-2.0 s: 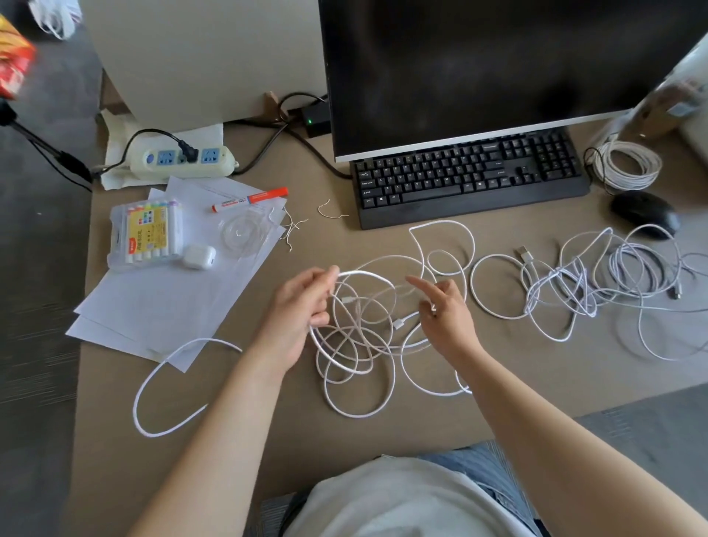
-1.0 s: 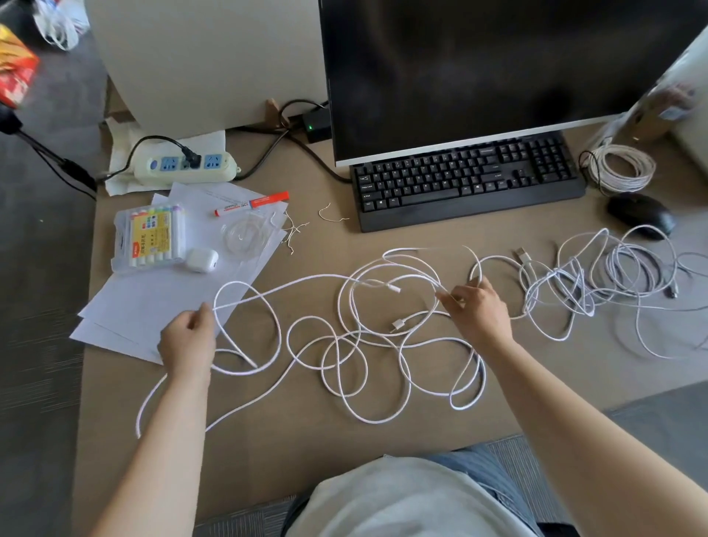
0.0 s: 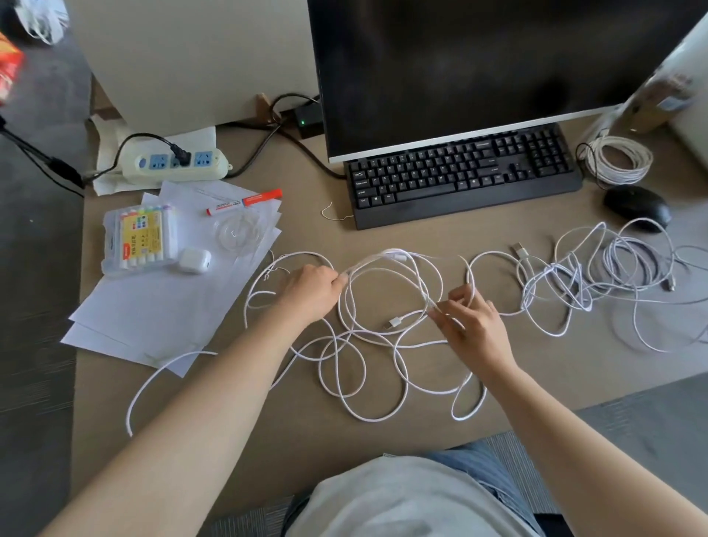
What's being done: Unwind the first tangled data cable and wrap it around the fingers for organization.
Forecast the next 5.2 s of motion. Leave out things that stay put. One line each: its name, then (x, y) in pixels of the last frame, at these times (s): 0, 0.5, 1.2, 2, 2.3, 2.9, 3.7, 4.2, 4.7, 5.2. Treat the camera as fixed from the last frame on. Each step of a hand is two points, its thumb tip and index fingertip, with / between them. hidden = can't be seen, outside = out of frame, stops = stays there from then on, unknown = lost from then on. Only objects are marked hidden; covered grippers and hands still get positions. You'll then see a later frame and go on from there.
white data cable: (315, 338) (312, 338) (322, 341) (269, 299) (251, 311) (295, 293) (296, 333) (293, 348) (276, 351) (294, 362)
white data cable: (415, 316) (424, 314) (417, 324) (424, 320) (420, 321) (412, 307) (403, 317) (405, 315) (397, 301) (401, 307)
left hand: (344, 270)/(326, 292) (353, 298)/(330, 297) (342, 279)/(309, 302) (122, 306)/(117, 339) (63, 313)/(82, 354) (234, 222)/(236, 221) (331, 347)/(329, 332) (350, 390)/(347, 381) (316, 425)/(340, 389) (334, 401)/(349, 396)
right hand: (433, 307)/(441, 316) (449, 269)/(437, 278) (423, 310)/(435, 322) (510, 282)/(500, 273) (521, 277)/(509, 275) (379, 322)/(377, 314) (405, 304)/(396, 291) (367, 362)/(380, 333) (386, 310)/(384, 311) (412, 318)/(397, 303)

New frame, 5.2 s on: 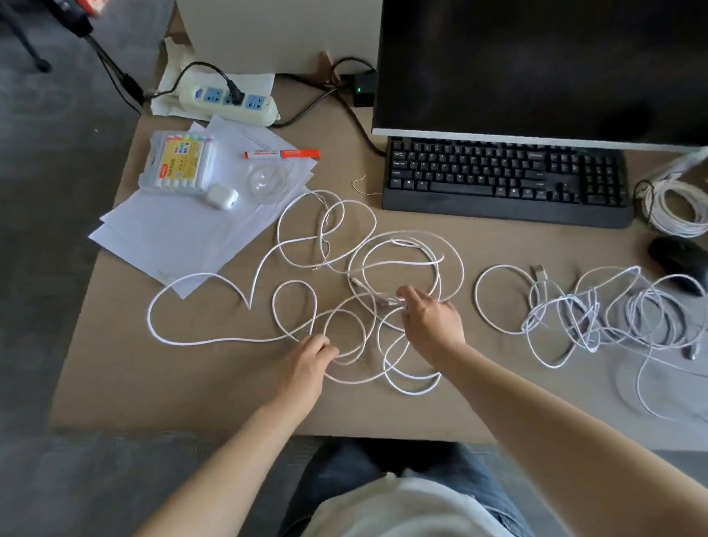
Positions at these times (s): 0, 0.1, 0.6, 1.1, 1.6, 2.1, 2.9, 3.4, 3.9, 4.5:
white data cable: (288, 316) (295, 316) (318, 316) (344, 330) (341, 339) (341, 328) (341, 307) (332, 290) (326, 287) (304, 288)
white data cable: (404, 293) (404, 296) (405, 295) (407, 304) (410, 327) (412, 319) (411, 321) (414, 300) (407, 305) (407, 305)
left hand: (315, 363)/(330, 363) (326, 364)/(339, 366) (353, 389)/(363, 397) (346, 379)/(360, 387) (376, 370)/(378, 357) (371, 370)/(375, 363) (390, 334)/(392, 338) (364, 343)/(370, 341) (319, 301)/(338, 289) (335, 343)/(340, 328)
right hand: (411, 307)/(401, 288) (413, 324)/(395, 295) (420, 355)/(398, 326) (411, 334)/(406, 329) (417, 348)/(410, 339) (410, 357)/(402, 348) (385, 338)/(380, 325) (420, 282)/(407, 276) (410, 317)/(411, 302) (391, 341)/(390, 341)

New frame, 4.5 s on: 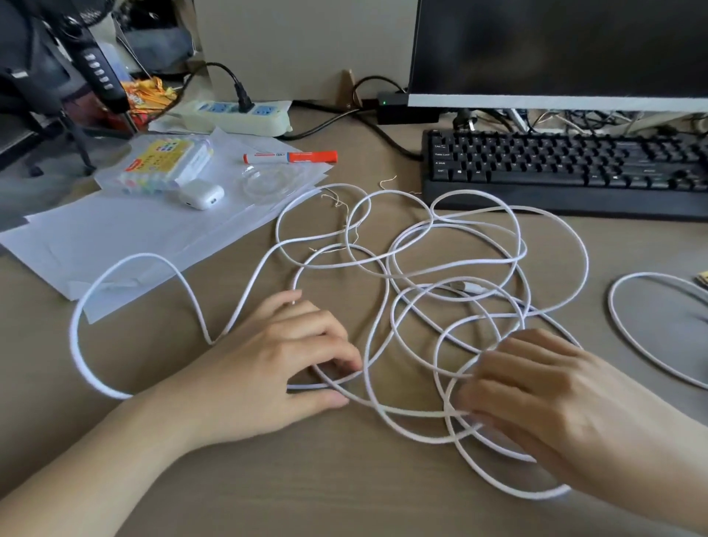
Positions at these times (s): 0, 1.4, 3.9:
white data cable: (299, 282) (291, 249) (257, 261)
white data cable: (481, 321) (508, 318) (491, 341)
left hand: (353, 401)/(364, 371) (311, 368)/(339, 339) (216, 265)/(222, 270)
right hand: (475, 395)/(468, 401) (571, 191)/(562, 204) (394, 236)/(403, 249)

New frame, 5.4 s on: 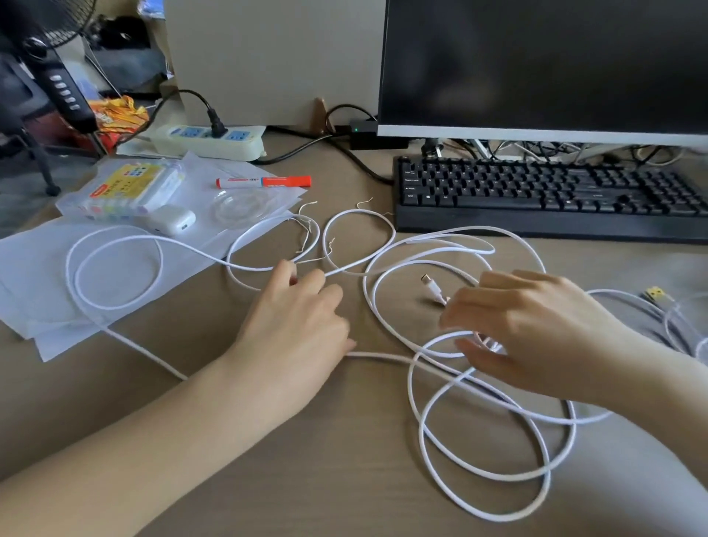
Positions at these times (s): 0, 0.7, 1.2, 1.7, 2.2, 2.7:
white data cable: (243, 268) (292, 281) (300, 338) (276, 230) (288, 276) (328, 268)
left hand: (327, 345)/(303, 347) (335, 323)/(329, 330) (424, 224)/(401, 213) (211, 89)/(218, 108) (389, 248)/(403, 274) (443, 325)/(382, 330)
right hand: (464, 340)/(450, 335) (521, 169)/(525, 238) (419, 172)/(419, 218) (435, 211)/(421, 245) (358, 274)/(332, 257) (453, 260)/(470, 297)

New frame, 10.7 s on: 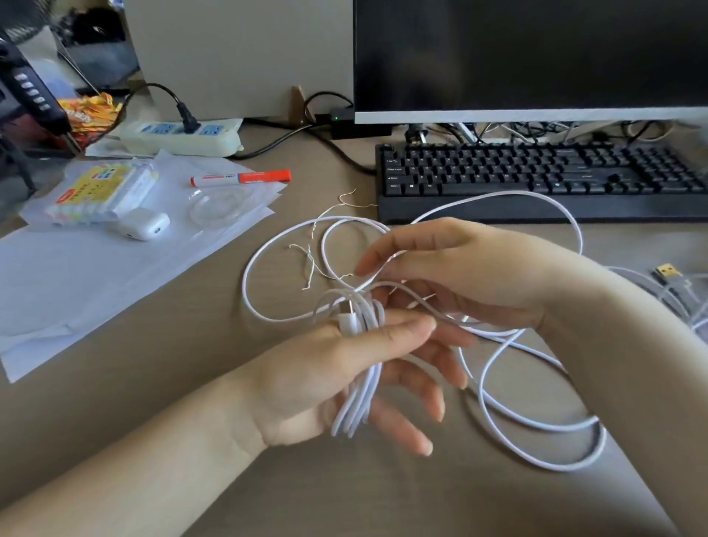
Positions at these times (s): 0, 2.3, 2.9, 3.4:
white data cable: (360, 360) (394, 529) (340, 515) (336, 481)
left hand: (440, 334)/(473, 331) (393, 451)/(368, 536) (346, 411)/outside (421, 434)/(453, 478)
right hand: (378, 274)/(358, 281) (434, 439)/(437, 423) (372, 424)/(401, 395) (367, 323)/(368, 377)

